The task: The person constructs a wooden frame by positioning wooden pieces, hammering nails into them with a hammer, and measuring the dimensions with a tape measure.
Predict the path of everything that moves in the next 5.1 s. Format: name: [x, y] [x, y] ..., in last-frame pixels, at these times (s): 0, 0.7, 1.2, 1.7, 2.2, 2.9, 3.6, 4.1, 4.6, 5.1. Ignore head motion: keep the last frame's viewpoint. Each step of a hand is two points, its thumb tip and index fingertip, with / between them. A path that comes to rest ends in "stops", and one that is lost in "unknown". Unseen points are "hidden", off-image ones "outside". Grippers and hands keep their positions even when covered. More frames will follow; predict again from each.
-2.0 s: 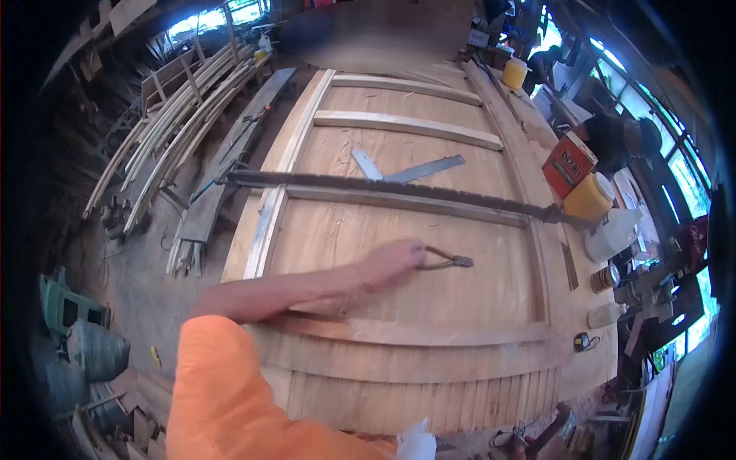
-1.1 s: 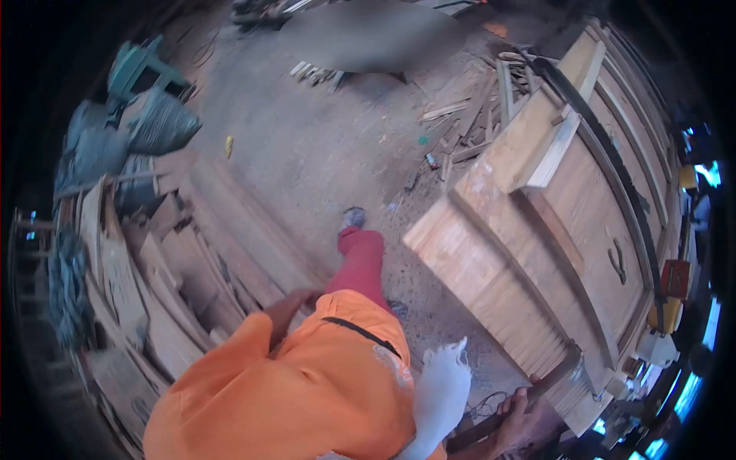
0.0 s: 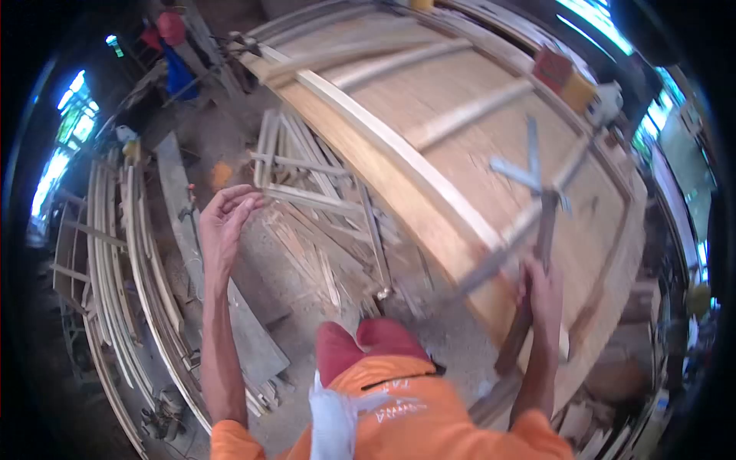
claw hammer with wooden handle: [543, 253] [524, 232] [511, 219] [511, 206] [535, 396] outside [582, 452] [645, 375] [666, 364] [668, 387]
long steel nail: hidden hidden hidden hidden [559, 3] [676, 360] [623, 322] [603, 309] stops
left hand: [247, 196]/[248, 185] [346, 4]/[348, 3] [411, 26]/[413, 26] [421, 12]/[424, 12] [541, 4]/[562, 7] [667, 374]/[668, 370] [625, 336]/[622, 326] [605, 313]/[603, 313] [603, 317]/[604, 311] [602, 309]/[599, 307]
right hand: [532, 256]/[528, 247] [485, 180]/[504, 186] [498, 219]/[526, 227] [497, 204]/[518, 212] [512, 393]/[529, 397] outside outside/[575, 436] [638, 380]/[635, 371] [666, 365]/[662, 353] [676, 382]/[673, 373]

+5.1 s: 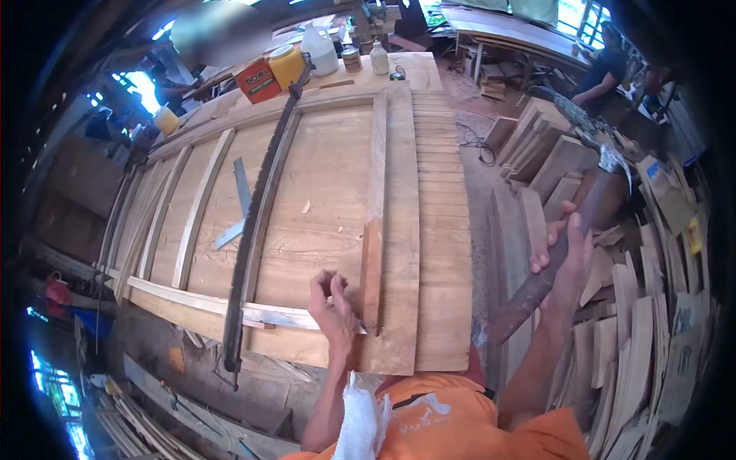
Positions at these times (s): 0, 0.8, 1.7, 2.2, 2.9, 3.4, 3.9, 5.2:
claw hammer with wooden handle: [573, 230] [569, 195] [452, 63] [424, 52] [416, 57] stops
long steel nail: [335, 277] [351, 170] [383, 81] stops
left hand: [336, 273]/[335, 272] [354, 165]/[346, 164] [382, 82]/[384, 80] stops
right hand: [580, 212]/[564, 201] [569, 203]/[562, 199] [464, 69]/[455, 69] [434, 54]/[422, 53] [427, 58]/[416, 57] [429, 59]/[418, 58] [430, 60]/[418, 58] [424, 61]/[417, 62]

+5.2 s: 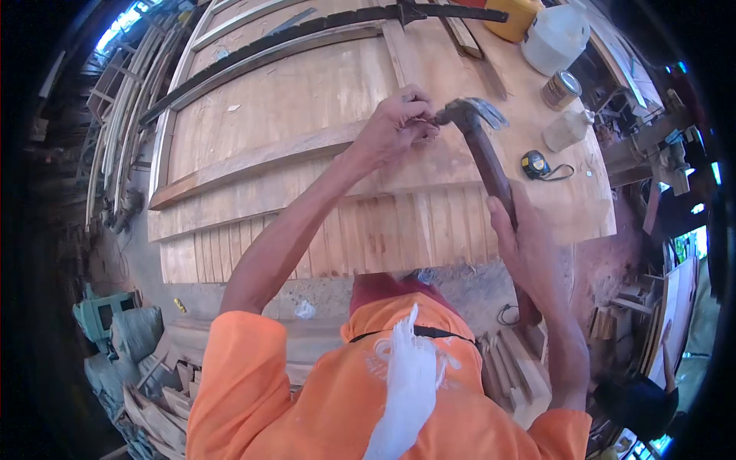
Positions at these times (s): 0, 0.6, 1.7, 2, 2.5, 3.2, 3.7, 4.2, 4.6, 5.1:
claw hammer with wooden handle: [495, 182] [504, 218] [405, 218] [416, 211] [441, 206] [436, 195] [416, 211] [406, 216] [407, 214] [453, 219]
long steel nail: hidden hidden [381, 88] [378, 86] [375, 85] [369, 83] [364, 80] [366, 82] [362, 82] [361, 87]
left hand: [428, 128]/[433, 124] [439, 126]/[431, 123] [382, 87]/[384, 92] [380, 85]/[383, 90] [376, 85]/[378, 91] [370, 83]/[372, 90] [365, 84]/[366, 89] [371, 82]/[371, 88] [363, 78]/[367, 86] [364, 80]/[368, 87]
right hand: [495, 199]/[501, 184] [512, 210]/[493, 218] [415, 214]/[444, 190] [417, 206]/[446, 181] [432, 202]/[462, 177] [430, 181]/[464, 164] [412, 204]/[439, 182] [416, 218]/[441, 211] [404, 198]/[434, 174] [461, 195]/[480, 178]

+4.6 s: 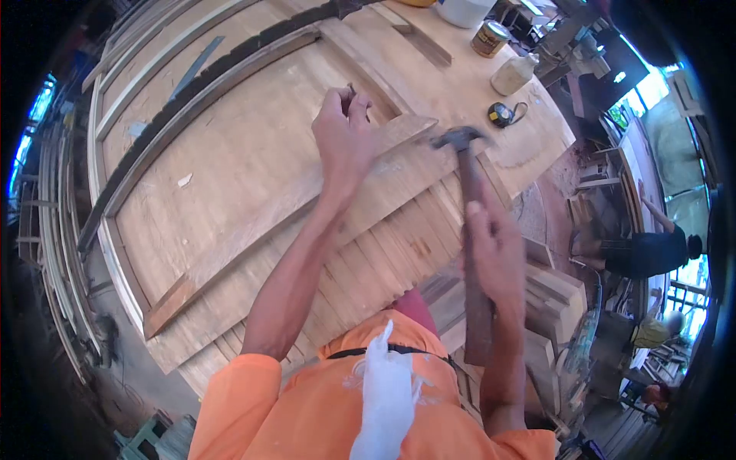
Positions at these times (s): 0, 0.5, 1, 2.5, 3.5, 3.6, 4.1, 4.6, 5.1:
claw hammer with wooden handle: [474, 212] [520, 201] [521, 204] [486, 259] [518, 185] [514, 186] [531, 175] [494, 206] [501, 212]
long steel nail: [355, 94] [358, 100] [361, 100] hidden [371, 100] [370, 100] [370, 102] [385, 105] [387, 106]
left hand: [358, 89]/[360, 97] [361, 91]/[363, 98] [365, 91]/[365, 97] [386, 99]/[383, 90] [380, 98]/[370, 108] [378, 97]/[368, 107] [379, 100]/[364, 111] [389, 106]/[376, 112] [390, 115]/[378, 111]
right hand: [469, 199]/[476, 166] [528, 180]/[519, 157] [528, 179]/[516, 162] [488, 284]/[490, 261] [525, 192]/[506, 171] [522, 191]/[502, 177] [543, 169]/[522, 189] [508, 187]/[484, 200] [511, 192]/[486, 205]

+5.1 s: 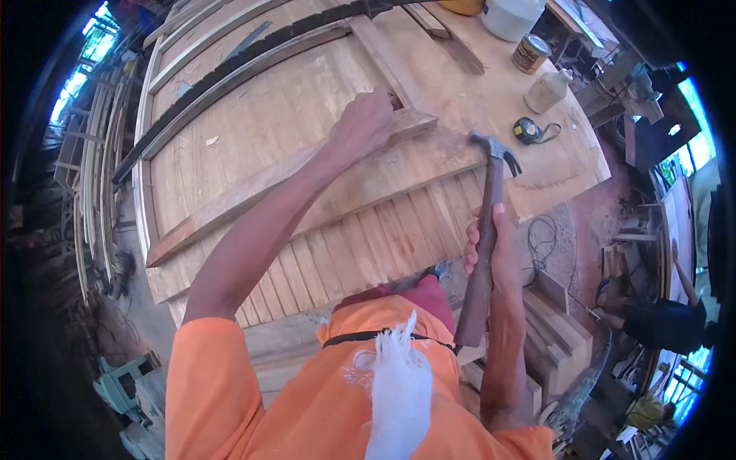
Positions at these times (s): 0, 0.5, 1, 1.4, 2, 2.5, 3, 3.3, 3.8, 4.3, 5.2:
claw hammer with wooden handle: [488, 221] [492, 222] [477, 225] [460, 251] [275, 326] [168, 332] [145, 321] [139, 323] [123, 305] [135, 318] [135, 299]
long steel nail: [390, 99] [390, 96] [270, 148] [190, 203] [125, 266] [97, 256] [156, 215] [163, 212] stops
left hand: [389, 107]/[381, 102] [386, 104]/[378, 103] [409, 125]/[396, 119] [267, 111]/[267, 109] [122, 278]/[122, 269] [98, 273]/[98, 267] [147, 215]/[149, 213] [158, 221]/[161, 218] [140, 267]/[136, 243] [144, 257]/[141, 242] [133, 261]/[135, 271]
right hand: [502, 201]/[474, 211] [487, 227]/[482, 226] [484, 239]/[488, 229] [469, 266]/[459, 250] [269, 332]/[285, 327] [161, 336]/[176, 325] [142, 324]/[150, 329] [135, 326]/[141, 324] [119, 302]/[128, 309] [132, 315]/[137, 308] [134, 297]/[137, 290]

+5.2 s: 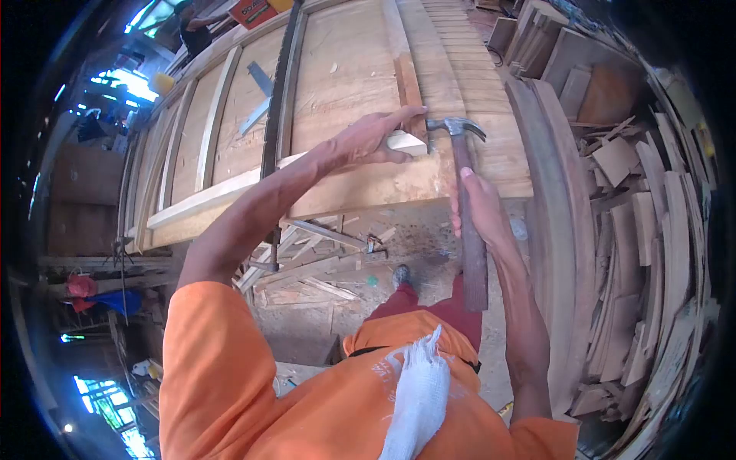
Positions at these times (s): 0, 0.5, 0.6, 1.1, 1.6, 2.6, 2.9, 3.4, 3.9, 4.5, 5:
claw hammer with wooden handle: [468, 193] [460, 197] [458, 198] [471, 206] [493, 205] [540, 223] [523, 204] [443, 159] [585, 152] hidden hidden
left hand: [409, 158]/[428, 106] [410, 156]/[426, 101] [409, 157]/[426, 105] [412, 155]/[429, 109] [412, 153]/[428, 108] [407, 151]/[425, 107] [408, 151]/[412, 93] [403, 153]/[408, 94] [412, 137]/[400, 85] [206, 147]/[206, 149] [221, 138]/[220, 137]
right hand: [466, 166]/[454, 185] [459, 170]/[447, 191] [461, 171]/[448, 191] [471, 190]/[455, 201] [502, 187]/[483, 199] [563, 200]/[543, 197] [521, 201]/[508, 202] [448, 182]/[455, 158] [583, 162]/[580, 156] [529, 235]/[534, 217] [432, 294]/[450, 253]

